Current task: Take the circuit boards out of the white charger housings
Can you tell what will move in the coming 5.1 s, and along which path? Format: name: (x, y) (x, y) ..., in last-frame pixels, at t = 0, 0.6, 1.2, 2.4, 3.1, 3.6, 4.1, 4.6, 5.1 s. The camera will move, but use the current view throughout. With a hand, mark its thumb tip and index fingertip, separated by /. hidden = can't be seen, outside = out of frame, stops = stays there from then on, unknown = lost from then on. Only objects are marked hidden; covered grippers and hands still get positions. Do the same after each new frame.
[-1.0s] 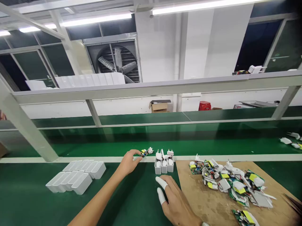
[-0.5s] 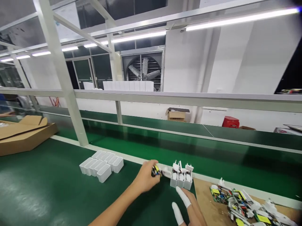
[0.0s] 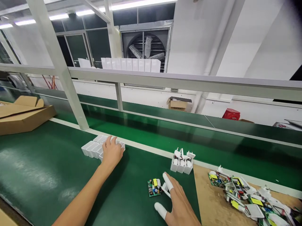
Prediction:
green circuit board with white plug cap: (155, 187) (160, 193) (168, 183) (169, 183) (164, 178) (162, 179) (159, 177) (169, 168) hidden
white charger housing: (121, 146) (151, 176) (156, 184) (157, 187) (163, 187) (163, 190) (164, 190) (165, 188) (167, 189)
left hand: (124, 147)/(125, 149) (152, 193)/(153, 161) (158, 191)/(162, 170) (164, 192)/(169, 173) (162, 182)/(163, 164) (162, 184)/(163, 169) (157, 180)/(156, 176) (164, 199)/(161, 160) (168, 194)/(167, 167)
right hand: (162, 201)/(165, 174) (170, 205)/(162, 181) (177, 194)/(171, 180) (175, 198)/(174, 172) (171, 191)/(167, 176) (173, 194)/(164, 185) (171, 192)/(166, 183) (171, 180)/(165, 178) (172, 179)/(164, 180)

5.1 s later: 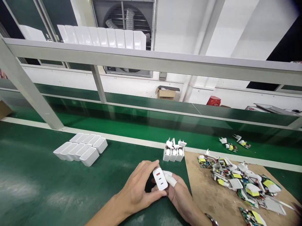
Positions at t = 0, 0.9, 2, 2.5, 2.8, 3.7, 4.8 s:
white charger housing: (160, 179) (145, 147) (136, 124) stops
row of assembled white chargers: (174, 152) (159, 149) (144, 123) stops
white charger housing: (101, 145) (101, 145) (101, 145) (95, 143) (131, 151) (156, 170) hidden
green circuit board with white plug cap: (203, 161) (203, 161) (203, 161) hidden hidden (174, 167) hidden
pair of circuit boards with plug caps: (235, 144) (235, 144) (235, 144) (235, 144) (235, 144) (235, 144) (197, 129)
left hand: (162, 189)/(160, 162) (169, 158)/(149, 135) (134, 128)/(128, 121) (106, 149)/(103, 145) (124, 156)/(130, 156) (158, 184)/(159, 162) (196, 132)/(194, 128)
right hand: (165, 173)/(158, 174) (176, 168)/(174, 154) (171, 171)/(169, 156) unknown

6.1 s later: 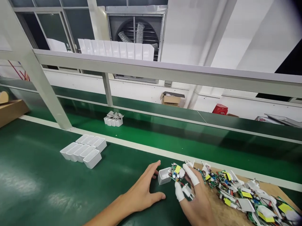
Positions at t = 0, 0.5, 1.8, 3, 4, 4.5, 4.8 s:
white charger housing: (164, 176) (158, 177) (160, 181) (167, 183) (161, 185) (166, 185) (164, 184)
green circuit board with white plug cap: (177, 172) (172, 178) (169, 182) (167, 183) (158, 182) (162, 185) (161, 183)
left hand: (161, 198)/(160, 162) (156, 185)/(162, 164) (156, 187)/(165, 166) (158, 194)/(166, 170) (159, 186)/(160, 176) (160, 196)/(159, 172) (160, 192)/(160, 176)
right hand: (180, 183)/(183, 167) (179, 191)/(181, 172) (179, 195)/(177, 174) (178, 191)/(173, 177) (169, 194)/(162, 182) (174, 197)/(164, 190) (171, 194)/(163, 181)

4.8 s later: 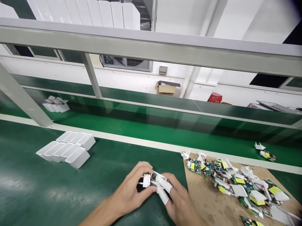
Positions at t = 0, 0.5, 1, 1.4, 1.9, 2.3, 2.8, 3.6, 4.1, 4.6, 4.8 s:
white charger housing: (158, 181) (160, 185) (161, 178) (162, 180) (160, 186) (159, 186) (152, 178) (164, 157) stops
green circuit board with white plug cap: (154, 180) (156, 167) (167, 165) (157, 175) (154, 167) (156, 167) (158, 168) (165, 154) stops
white charger housing: (78, 158) (78, 158) (78, 158) (78, 158) (78, 158) (78, 158) (78, 158) (78, 158) (125, 165) (147, 175) (146, 174)
green circuit board with white plug cap: (193, 165) (193, 165) (193, 165) (193, 165) (193, 165) (193, 165) (193, 165) (181, 174) (176, 204) (170, 199) (168, 195)
left hand: (153, 190)/(153, 174) (157, 192)/(156, 170) (166, 212)/(149, 159) (161, 204)/(145, 157) (159, 193)/(151, 165) (158, 194)/(153, 166) (151, 182)/(151, 160) (118, 160)/(118, 146) (124, 167)/(120, 174) (149, 192)/(148, 160) (139, 178)/(149, 163)
right hand: (165, 190)/(156, 178) (166, 182)/(156, 179) (171, 184)/(168, 173) (166, 186)/(160, 178) (165, 183)/(157, 181) (165, 184)/(157, 181) (165, 187)/(160, 175) (183, 178)/(182, 170) (185, 199)/(172, 177) (182, 206)/(169, 184) (182, 201)/(169, 185)

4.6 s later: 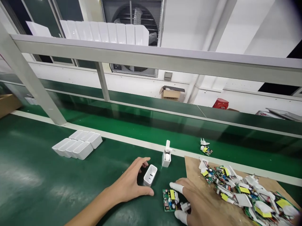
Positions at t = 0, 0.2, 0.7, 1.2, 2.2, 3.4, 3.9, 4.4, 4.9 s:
white charger housing: (150, 175) (149, 173) (152, 175) (154, 180) (156, 182) (160, 186) (159, 187) (159, 186) (162, 191)
green circuit board with white plug cap: (171, 200) (169, 195) (167, 182) (164, 182) (165, 182) (157, 185) (156, 183) (157, 183) (160, 189)
green circuit board with white plug cap: (206, 149) (206, 149) (206, 149) (206, 149) (206, 149) (206, 149) (159, 137) (208, 163) (206, 194)
left hand: (151, 191)/(151, 160) (142, 177)/(152, 163) (151, 184)/(154, 159) (150, 187)/(159, 163) (151, 189)/(159, 163) (154, 186)/(154, 178) (161, 138)/(158, 132) (209, 175)/(214, 152) (196, 168)/(198, 157)
right hand: (183, 208)/(170, 185) (183, 203)/(171, 185) (178, 192)/(174, 176) (175, 194)/(170, 175) (176, 195)/(171, 175) (164, 194)/(158, 184) (164, 195)/(157, 184) (167, 198)/(162, 184) (173, 202)/(163, 189)

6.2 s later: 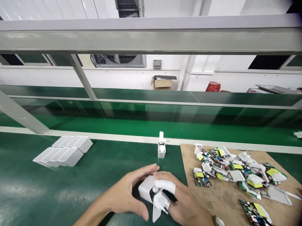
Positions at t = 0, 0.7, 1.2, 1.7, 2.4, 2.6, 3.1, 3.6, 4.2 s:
white charger housing: (148, 189) (148, 191) (140, 177) (142, 176) (142, 180) (142, 180) (143, 180) (144, 181) (146, 182)
green circuit board with white plug cap: (155, 193) (158, 194) (165, 179) (166, 180) (152, 180) (152, 180) (152, 179) (153, 180) (154, 182)
left hand: (150, 219)/(157, 167) (148, 205)/(156, 181) (144, 190)/(148, 165) (143, 190)/(147, 165) (148, 186)/(150, 166) (149, 187)/(150, 167) (150, 186)/(152, 169) (150, 185)/(153, 169) (151, 186)/(155, 169)
right hand: (164, 193)/(154, 184) (160, 198)/(161, 191) (170, 190)/(165, 169) (173, 187)/(167, 170) (164, 189)/(160, 172) (163, 189)/(160, 172) (164, 188)/(159, 172) (164, 190)/(160, 172) (161, 190)/(158, 173)

